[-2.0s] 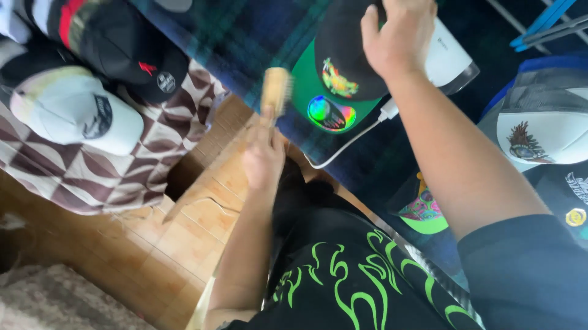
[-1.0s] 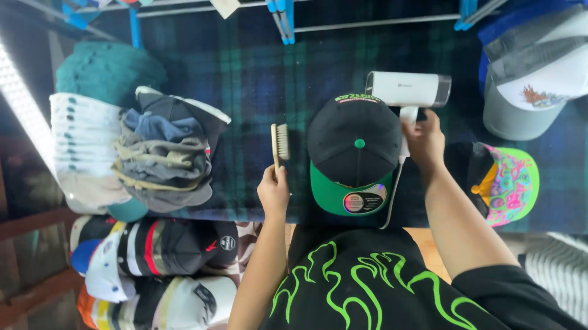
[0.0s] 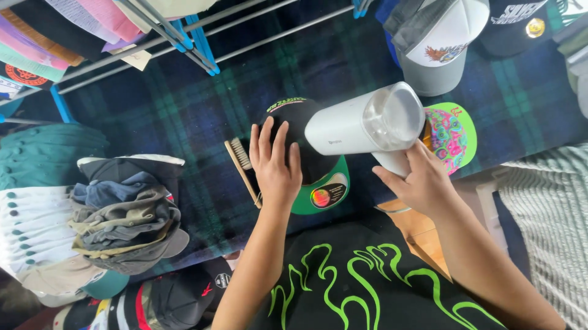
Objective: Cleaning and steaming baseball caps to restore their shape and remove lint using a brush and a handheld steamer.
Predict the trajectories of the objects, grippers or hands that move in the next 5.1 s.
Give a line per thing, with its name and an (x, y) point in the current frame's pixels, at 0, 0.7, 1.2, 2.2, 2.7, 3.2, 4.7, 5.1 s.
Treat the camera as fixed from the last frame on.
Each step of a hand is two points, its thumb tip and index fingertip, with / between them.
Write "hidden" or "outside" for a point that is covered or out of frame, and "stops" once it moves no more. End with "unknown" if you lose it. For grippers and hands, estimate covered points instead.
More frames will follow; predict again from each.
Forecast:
white handheld steamer: (367, 124) (374, 100) (324, 98) (212, 121) (202, 174) (200, 123) (375, 88) (383, 103)
left hand: (294, 142)/(286, 125) (283, 144)/(274, 128) (269, 155)/(252, 144) (287, 160)/(253, 160) (284, 183)/(262, 171) (279, 198)/(266, 179) (291, 148)/(258, 143) (284, 169)/(263, 165)
right hand: (377, 166)/(394, 140) (390, 140)/(396, 113) (366, 122)/(339, 85) (268, 114)/(252, 98) (221, 165)/(208, 155) (262, 115)/(248, 100) (383, 122)/(379, 106) (388, 135)/(385, 123)

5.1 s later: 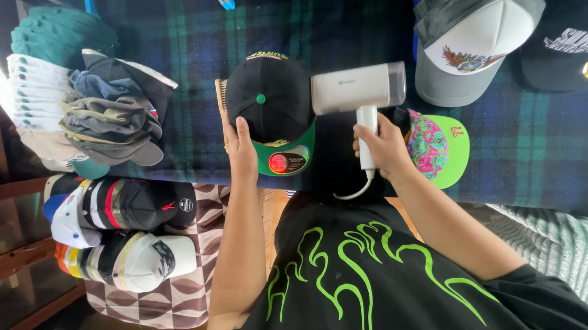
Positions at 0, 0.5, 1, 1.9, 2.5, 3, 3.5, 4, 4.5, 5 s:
white handheld steamer: (360, 92) (354, 130) (293, 182) (230, 157) (225, 155) (269, 182) (337, 160) (355, 138) (349, 149) (340, 143)
left hand: (238, 121)/(226, 111) (250, 147)/(237, 127) (242, 143)/(241, 129) (200, 145)/(226, 144) (207, 143)/(235, 146) (228, 179)/(251, 165) (274, 181)/(294, 160) (274, 161)/(292, 146) (235, 144)/(246, 140) (251, 154)/(263, 153)
right hand: (356, 127)/(364, 115) (338, 163)/(349, 153) (256, 196)/(264, 190) (217, 188)/(231, 165) (224, 182)/(234, 163) (266, 197)/(276, 187) (311, 172)/(324, 160) (339, 159)/(344, 156) (334, 169)/(336, 173) (326, 161)/(328, 171)

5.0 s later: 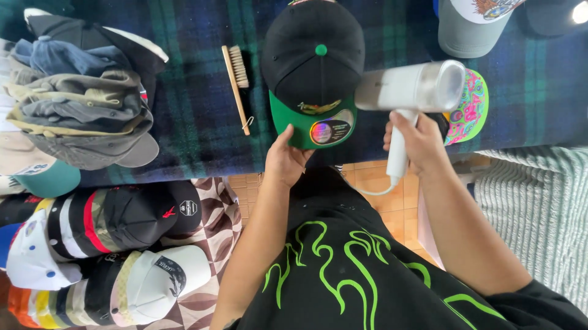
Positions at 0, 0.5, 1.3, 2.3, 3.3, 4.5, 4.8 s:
white handheld steamer: (409, 92) (366, 130) (351, 141) (291, 148) (347, 148) (407, 11) (377, 7)
left hand: (287, 124)/(299, 123) (291, 124)/(298, 121) (291, 126)/(303, 122) (264, 127)/(296, 125) (251, 125)/(291, 123) (287, 104)/(292, 107) (292, 114)/(290, 114)
right hand: (392, 114)/(392, 126) (352, 153)/(359, 168) (338, 168)/(352, 168) (307, 178)/(324, 165) (347, 169)/(355, 173) (397, 37)/(391, 44) (369, 29)/(361, 40)

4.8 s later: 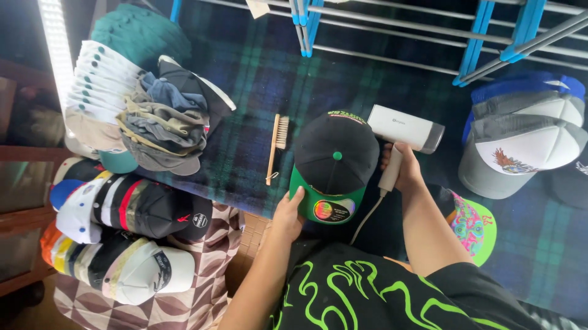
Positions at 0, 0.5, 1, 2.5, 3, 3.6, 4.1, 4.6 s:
black cap with green brim: (334, 163) (334, 163) (332, 163) (325, 170) (327, 168) (338, 242) (402, 258) outside
left hand: (304, 186)/(304, 184) (301, 177)/(299, 171) (298, 173)/(296, 164) (291, 149)/(302, 131) (276, 152)/(288, 129) (293, 183)/(311, 179) (327, 225)/(341, 213) outside
right hand: (395, 143)/(387, 147) (382, 189)/(393, 172) (350, 206)/(356, 196) (367, 177)/(377, 161) (368, 186)/(381, 162) (395, 269)/(400, 239) (425, 310)/(426, 300) outside

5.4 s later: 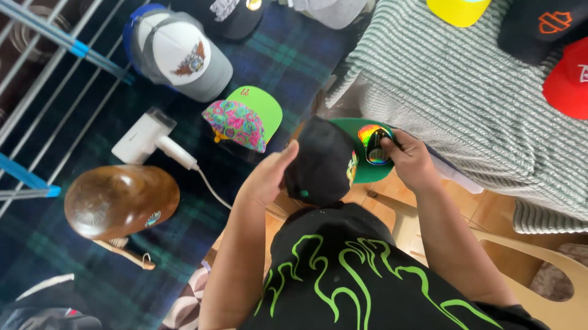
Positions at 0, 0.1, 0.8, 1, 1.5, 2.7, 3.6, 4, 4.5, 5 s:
black cap with green brim: (335, 159) (330, 172) (358, 162) (381, 152) (471, 114) (587, 89) outside outside outside outside
left hand: (294, 147)/(301, 168) (299, 150)/(305, 167) (342, 187)/(355, 159) (373, 180)/(371, 168) (484, 85)/(482, 88) (541, 93)/(531, 87) (567, 58)/(563, 48) (564, 57)/(546, 54) (541, 85)/(538, 70) (545, 84)/(547, 62)
right hand: (384, 139)/(379, 137) (378, 146)/(374, 143) (393, 152)/(385, 154) (403, 146)/(395, 144) (474, 129)/(465, 134) (573, 127)/(569, 134) outside outside outside outside

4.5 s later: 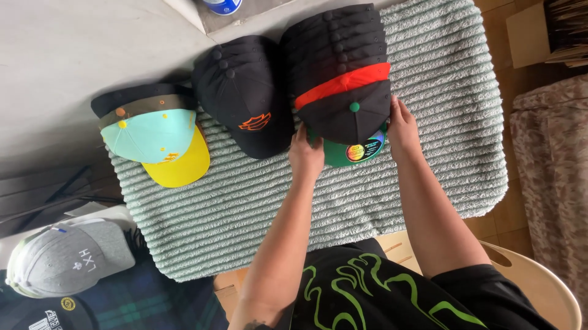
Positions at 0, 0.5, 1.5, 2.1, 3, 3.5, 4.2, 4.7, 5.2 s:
black cap with green brim: (348, 122) (348, 117) (342, 123) (327, 142) hidden hidden hidden hidden hidden
left hand: (319, 137)/(305, 121) (320, 137)/(301, 115) (350, 166)/(330, 139) (242, 261)/(239, 250) outside outside outside outside outside
right hand: (393, 96)/(385, 96) (391, 86)/(386, 83) (353, 116)/(398, 88) (281, 217)/(278, 216) outside/(155, 325) outside outside outside outside

